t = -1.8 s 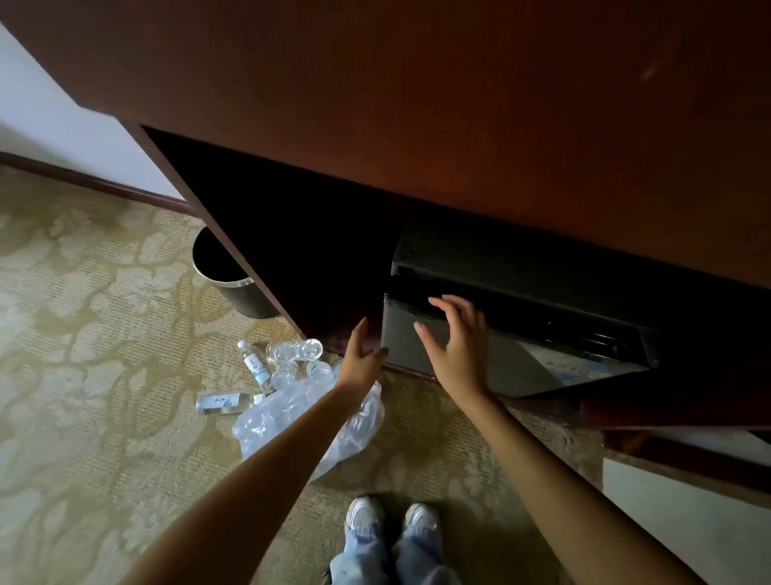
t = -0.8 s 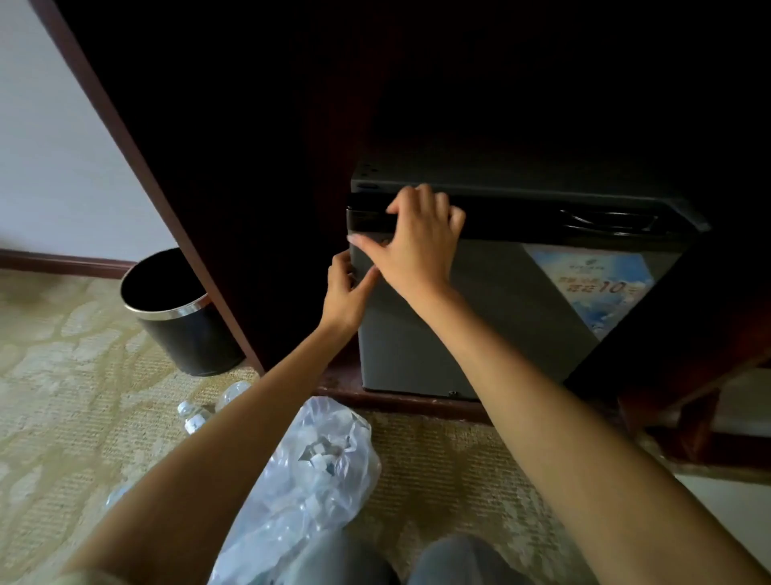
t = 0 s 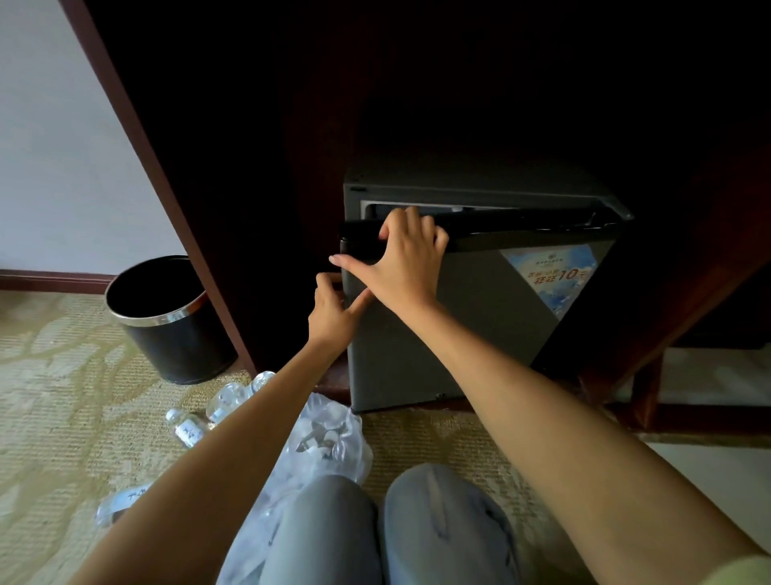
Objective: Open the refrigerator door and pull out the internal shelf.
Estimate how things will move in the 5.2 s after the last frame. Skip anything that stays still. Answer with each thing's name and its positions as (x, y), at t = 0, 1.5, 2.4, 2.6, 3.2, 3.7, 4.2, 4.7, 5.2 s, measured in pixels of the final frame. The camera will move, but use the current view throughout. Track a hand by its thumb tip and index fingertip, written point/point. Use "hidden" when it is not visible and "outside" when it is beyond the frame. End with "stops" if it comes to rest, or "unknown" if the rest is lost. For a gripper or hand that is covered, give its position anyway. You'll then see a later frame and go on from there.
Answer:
mini fridge door: (470, 302) (563, 427) (683, 401) (651, 391) stops
left hand: (372, 288)/(340, 274) (636, 497)/(628, 480) (396, 363)/(400, 359) (358, 382)/(362, 375) (345, 369)/(355, 365) (418, 252)/(417, 262) (415, 252)/(418, 246) (416, 242)/(418, 243) (419, 244)/(421, 243)
right hand: (333, 251)/(386, 243) (678, 398)/(673, 333) (638, 366)/(634, 327) (547, 372)/(534, 349) (399, 342)/(394, 344) (482, 262)/(466, 277) (481, 257)/(480, 252) (485, 251)/(479, 249) (482, 250)/(478, 243)

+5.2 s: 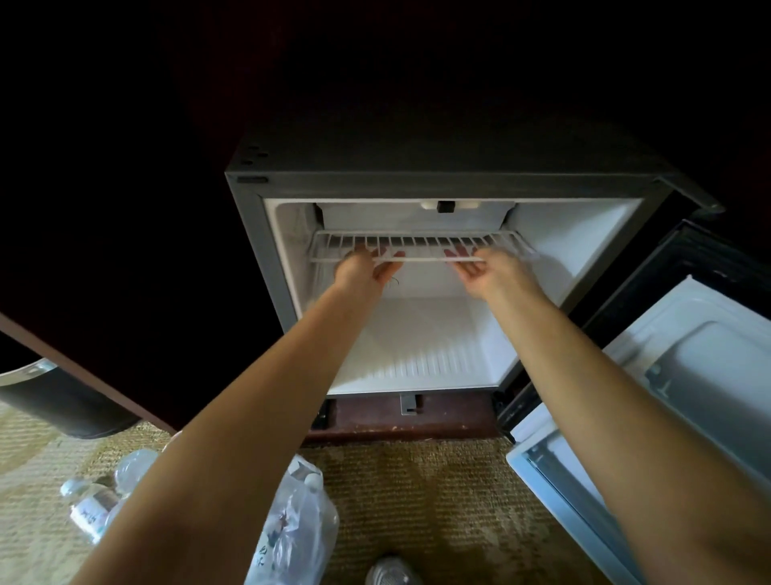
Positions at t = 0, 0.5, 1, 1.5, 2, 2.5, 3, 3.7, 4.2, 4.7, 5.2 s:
white wire shelf: (420, 246) (418, 248) (418, 248) (424, 284) (427, 327) (428, 349) (423, 368) (422, 343) (424, 339) (422, 315) (419, 298)
left hand: (379, 247)/(382, 244) (378, 252)/(381, 246) (371, 254)/(374, 243) (379, 302)/(370, 283) (380, 345)/(369, 324) (379, 366)/(371, 347) (381, 373)/(372, 355) (382, 358)/(372, 342) (382, 354)/(372, 339) (378, 331)/(376, 321) (380, 307)/(380, 304)
right hand: (467, 252)/(462, 241) (467, 260)/(465, 246) (474, 261)/(467, 251) (467, 305)/(468, 289) (472, 348)/(473, 334) (471, 371)/(472, 358) (466, 397)/(465, 379) (464, 364)/(472, 351) (465, 355)/(473, 341) (459, 332)/(467, 318) (455, 315)/(462, 303)

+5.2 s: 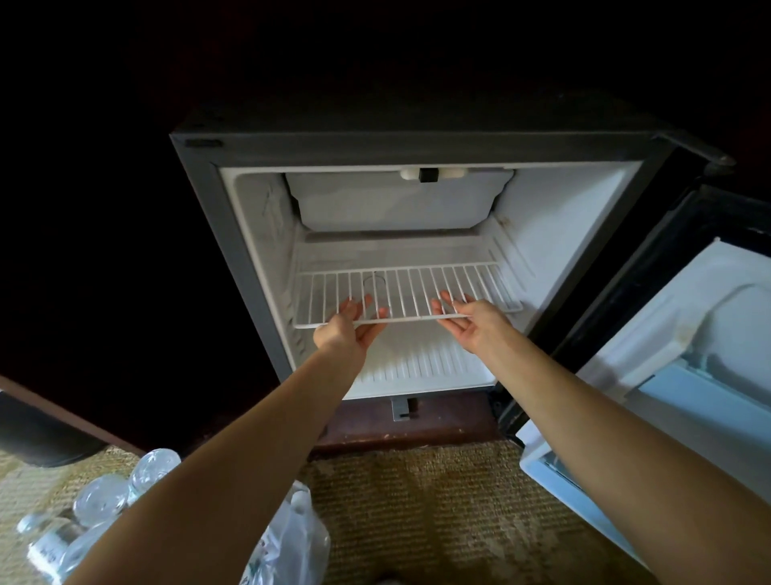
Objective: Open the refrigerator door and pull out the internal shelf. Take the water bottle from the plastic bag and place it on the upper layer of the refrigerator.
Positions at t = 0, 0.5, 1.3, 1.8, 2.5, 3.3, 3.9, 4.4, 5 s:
white wire shelf: (405, 293) (405, 289) (400, 277) (401, 276) (414, 275) stops
clear plastic bag of bottles: (289, 543) (289, 543) (289, 543) (289, 543) (289, 543) outside outside outside (244, 535)
water bottle with white cap: hidden hidden hidden hidden hidden hidden hidden outside (250, 476)
left hand: (363, 304)/(364, 302) (362, 291)/(359, 294) (362, 272)/(365, 275) (359, 291)/(360, 304) (167, 553)/(187, 542) outside/(208, 548) outside/(213, 543) outside/(214, 552) (280, 504)/(258, 477)
right hand: (445, 309)/(452, 297) (443, 292)/(453, 275) (438, 275)/(452, 262) (435, 278)/(432, 285) (194, 570)/outside outside/(229, 557) outside/(237, 580) outside (233, 401)/(271, 429)

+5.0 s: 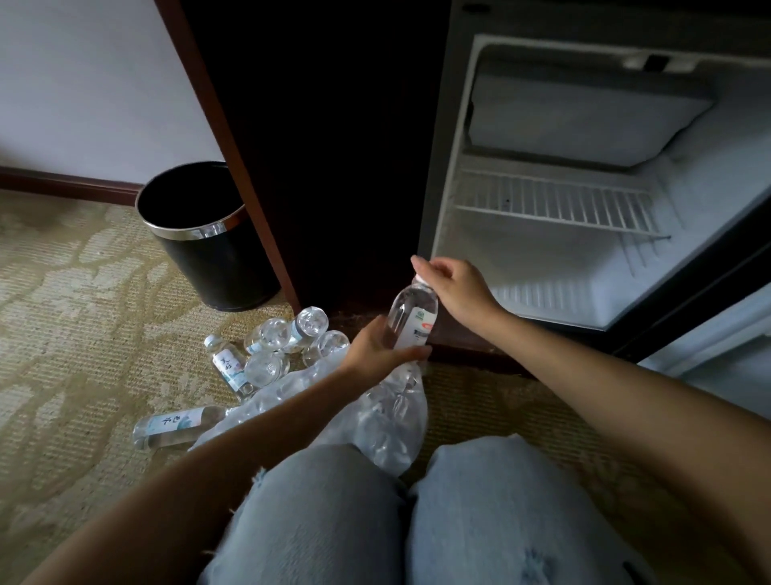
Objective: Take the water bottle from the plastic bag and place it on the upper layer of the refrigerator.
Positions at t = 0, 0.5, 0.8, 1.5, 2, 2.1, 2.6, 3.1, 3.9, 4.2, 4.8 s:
water bottle with white cap: (410, 323) (454, 263) (494, 198) (518, 144) (494, 143) (486, 144) (484, 134) (477, 136) (479, 130) (484, 149) (481, 133)
left hand: (428, 350)/(407, 332) (489, 279)/(456, 264) (543, 205)/(502, 197) (539, 154)/(517, 132) (505, 158)/(480, 131) (503, 165)/(475, 148) (481, 183)/(465, 153) (479, 208)/(468, 160) (478, 193)/(464, 142) (481, 193)/(469, 142) (473, 209)/(466, 153)
right hand: (412, 259)/(436, 289) (485, 217)/(474, 226) (512, 251)/(508, 221) (502, 181)/(534, 150) (490, 187)/(503, 164) (497, 187)/(502, 164) (482, 170)/(489, 160) (479, 171)/(490, 159) (481, 163)/(496, 148) (477, 166)/(497, 144) (474, 164)/(487, 160)

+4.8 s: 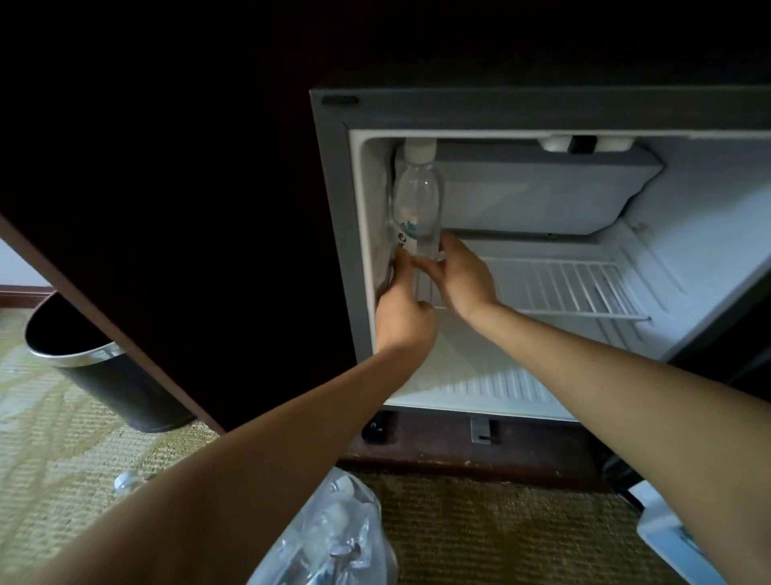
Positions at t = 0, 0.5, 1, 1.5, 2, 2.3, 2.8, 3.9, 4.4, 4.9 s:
clear plastic bag of bottles: (328, 537) (328, 537) (328, 537) (328, 537) outside outside outside outside outside outside
left hand: (412, 306)/(396, 242) (400, 313)/(399, 253) (359, 438)/(380, 430) outside/(332, 570) (304, 571)/(322, 562) outside/(308, 534) (313, 572)/(324, 511) (334, 563)/(309, 510) outside/(318, 542) outside/(331, 543)
right hand: (409, 252)/(427, 243) (410, 272)/(427, 246) (372, 389)/(362, 378) (321, 554)/(312, 555) (333, 580)/(335, 573) (327, 564)/(318, 508) (312, 563)/(315, 488) (321, 494)/(330, 489) (347, 504)/(340, 526) (346, 506)/(350, 527)

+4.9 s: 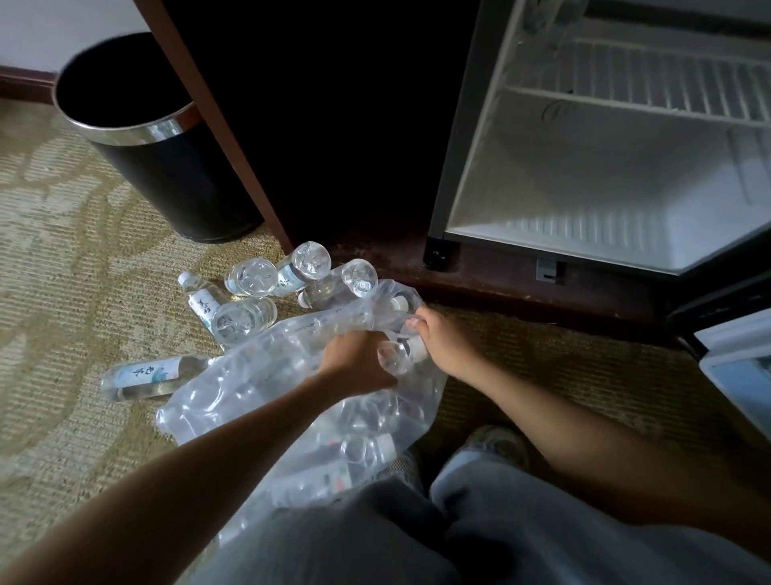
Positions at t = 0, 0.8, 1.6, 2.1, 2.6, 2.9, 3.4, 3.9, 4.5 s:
clear plastic bag of bottles: (307, 404) (415, 337) stops
water bottle with white cap: (545, 18) (545, 18) (545, 18) outside outside outside outside outside outside
water bottle with white cap: (385, 357) (369, 298) (545, 135) outside outside outside outside outside outside
left hand: (398, 374)/(393, 342) (391, 268)/(368, 267) (630, 110)/(530, 110) (612, 17)/outside (575, 20)/outside (570, 52)/outside (574, 102)/outside (501, 162)/(515, 103) (383, 330)/(397, 334)
right hand: (409, 316)/(412, 332) (387, 299)/(386, 280) (511, 192)/(559, 129) (658, 38)/outside (617, 30)/outside (605, 15)/outside (583, 51)/(624, 14) (593, 116)/(619, 70) (414, 333)/(408, 328)

